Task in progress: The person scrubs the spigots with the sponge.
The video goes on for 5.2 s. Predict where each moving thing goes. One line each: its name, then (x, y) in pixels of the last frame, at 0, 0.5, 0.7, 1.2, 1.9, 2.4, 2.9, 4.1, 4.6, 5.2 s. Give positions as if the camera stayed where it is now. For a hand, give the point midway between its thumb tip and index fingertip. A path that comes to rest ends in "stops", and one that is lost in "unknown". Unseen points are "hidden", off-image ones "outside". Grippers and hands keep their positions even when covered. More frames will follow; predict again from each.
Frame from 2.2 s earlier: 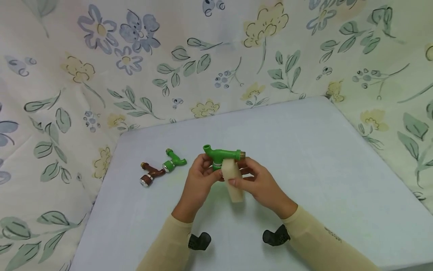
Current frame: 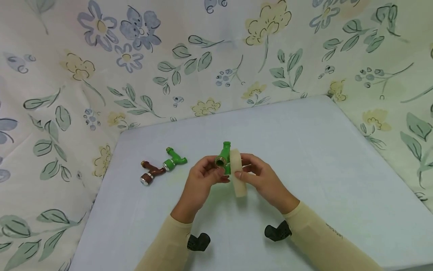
green plastic spigot: (224, 157) (214, 156) (218, 156) (225, 156) (213, 157) (211, 155) (214, 159) stops
beige sponge: (238, 173) (231, 179) (235, 177) (236, 175) (234, 169) (232, 169) (238, 164) (238, 166) (234, 171) (231, 172)
left hand: (223, 166) (222, 163) (222, 165) (222, 162) (214, 156) (211, 154) (213, 159) stops

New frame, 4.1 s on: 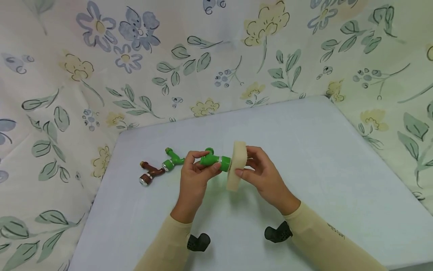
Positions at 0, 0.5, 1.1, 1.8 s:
green plastic spigot: (213, 160) (212, 157) (211, 159) (184, 172)
beige sponge: (237, 166) (233, 172) (230, 172) (251, 164)
left hand: (213, 159) (212, 157) (213, 157) (186, 180)
right hand: (239, 162) (232, 170) (229, 171) (252, 161)

